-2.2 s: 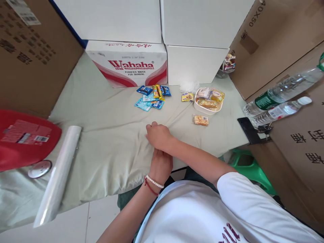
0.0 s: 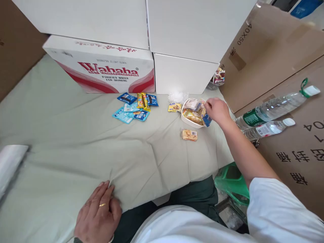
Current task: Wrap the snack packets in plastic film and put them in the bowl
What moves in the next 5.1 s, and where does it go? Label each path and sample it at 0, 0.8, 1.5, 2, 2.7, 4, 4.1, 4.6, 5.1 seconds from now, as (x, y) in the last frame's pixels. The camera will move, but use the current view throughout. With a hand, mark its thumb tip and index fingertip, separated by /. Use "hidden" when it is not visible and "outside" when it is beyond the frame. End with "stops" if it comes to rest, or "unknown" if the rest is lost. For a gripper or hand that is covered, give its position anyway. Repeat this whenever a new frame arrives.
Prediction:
clear plastic film sheet: (178, 97) (178, 97) (178, 97) (183, 93) (152, 164) (149, 168) (145, 168) (128, 167) (143, 164)
crinkled clear plastic film: (175, 95) (176, 91) (146, 164) (169, 95) stops
left hand: (112, 198)/(114, 185) (110, 201)/(113, 195) (149, 164)/(150, 148) (164, 93)/(152, 87) (153, 170)/(151, 163) (116, 162)/(122, 165) (111, 162)/(116, 165) (101, 167)/(105, 168) (100, 164)/(105, 166)
right hand: (203, 105)/(203, 108) (178, 97)/(183, 94) (185, 104)/(186, 106) (188, 88)/(189, 89) (163, 153)/(163, 153) (173, 157)/(172, 152) (174, 153)/(173, 150) (153, 165)/(147, 157) (191, 162)/(185, 162)

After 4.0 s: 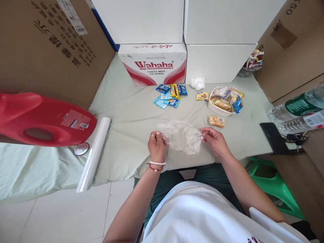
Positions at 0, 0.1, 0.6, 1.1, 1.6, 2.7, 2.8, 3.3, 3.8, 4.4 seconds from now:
clear plastic film sheet: (182, 136) (179, 137) (167, 135) (176, 136) (182, 138) (184, 143) (181, 143) (176, 143) stops
yellow snack bar: (176, 90) (176, 90) (176, 90) (176, 90) (176, 90) (176, 90) (176, 90) (176, 90) (175, 87) (168, 136)
yellow snack bar: (173, 90) (173, 90) (173, 90) (173, 90) (173, 90) (173, 90) (173, 90) (173, 90) (172, 89) (169, 141)
left hand: (158, 130)/(162, 134) (155, 131)/(158, 134) (148, 134)/(150, 136) (148, 132)/(150, 134) (167, 131)/(171, 125) (171, 143)/(168, 132) (170, 141)/(165, 129) (162, 144)/(160, 130) stops
right hand: (201, 133)/(200, 131) (202, 130)/(200, 129) (184, 138)/(179, 132) (216, 141)/(210, 141) (180, 128)/(180, 128) (179, 115)/(174, 107) (178, 129)/(173, 118) (182, 100)/(182, 102) (173, 93)/(179, 87) (174, 146)/(174, 136)

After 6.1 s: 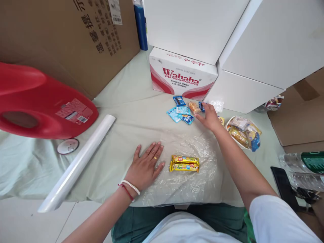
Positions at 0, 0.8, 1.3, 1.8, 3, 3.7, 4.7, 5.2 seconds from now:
yellow snack bar: (185, 160) (206, 158) (195, 148) (196, 148) (193, 151) (178, 159) (191, 164) (180, 159)
yellow snack bar: (184, 167) (184, 167) (184, 167) (195, 155) (193, 157) (177, 166) (184, 170) (184, 170)
left hand: (163, 162)/(165, 146) (164, 162)/(165, 145) (164, 162)/(165, 145) (164, 163)/(165, 146) (168, 169)/(163, 144) (168, 169)/(163, 145) (148, 193)/(155, 188) (150, 196)/(155, 189)
right hand: (195, 116)/(199, 106) (214, 166)/(213, 158) (196, 156)/(197, 150) (200, 163)/(197, 152) (195, 162)/(194, 151) (180, 172)/(182, 159) (209, 169)/(204, 168) (185, 162)/(184, 158)

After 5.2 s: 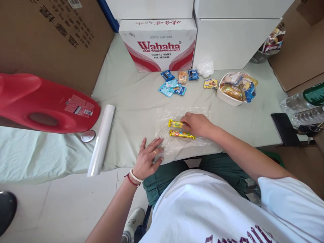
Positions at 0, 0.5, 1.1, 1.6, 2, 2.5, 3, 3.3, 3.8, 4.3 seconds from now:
clear plastic film sheet: (183, 134) (183, 134) (185, 132) (185, 127) (187, 126) (185, 124) (182, 124) (182, 123) (184, 122) (180, 123)
left hand: (161, 158)/(164, 152) (161, 156)/(163, 152) (162, 142)/(162, 142) (156, 130)/(159, 127) (170, 137)/(170, 123) (143, 124)/(146, 119) (158, 114)/(157, 115) (149, 137)/(155, 121) (160, 124)/(160, 129) (157, 124)/(151, 121)
right hand: (183, 127)/(182, 125) (184, 138)/(181, 129) (207, 144)/(202, 144) (205, 125)/(206, 129) (204, 123)/(204, 127) (204, 123)/(204, 127) (203, 123)/(203, 126) (203, 122)/(203, 126) (206, 122)/(207, 125) (180, 111)/(178, 103)

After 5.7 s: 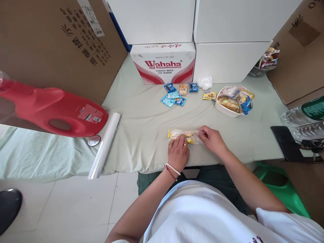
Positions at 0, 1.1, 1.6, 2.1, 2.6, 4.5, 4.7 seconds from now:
clear plastic film sheet: (184, 136) (172, 132) (185, 141) (220, 111) (241, 93) (268, 61) (268, 61)
yellow snack bar: (181, 134) (172, 129) (188, 142) (220, 114) (243, 94) (271, 60) (271, 60)
yellow snack bar: (184, 140) (173, 133) (183, 141) (214, 114) (238, 93) (265, 63) (265, 63)
left hand: (186, 147)/(189, 136) (158, 148)/(161, 147) (188, 144)/(184, 137) (155, 146)/(154, 145) (159, 152)/(159, 149) unknown
right hand: (197, 133)/(196, 134) (176, 134)/(176, 134) (184, 144)/(186, 144) unknown

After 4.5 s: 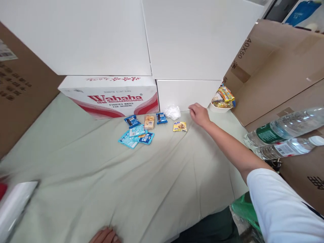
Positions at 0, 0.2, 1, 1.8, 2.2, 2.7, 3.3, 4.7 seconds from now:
crinkled clear plastic film: (173, 112) (172, 113) (169, 167) (155, 162) (160, 170) (164, 173) (166, 170) (177, 164)
right hand: (191, 111)/(189, 109) (176, 118)/(174, 115) (175, 171)/(177, 167) (158, 161)/(164, 153) (169, 170)/(173, 168) (175, 174)/(178, 170) (174, 169)/(177, 162) (207, 152)/(210, 150)

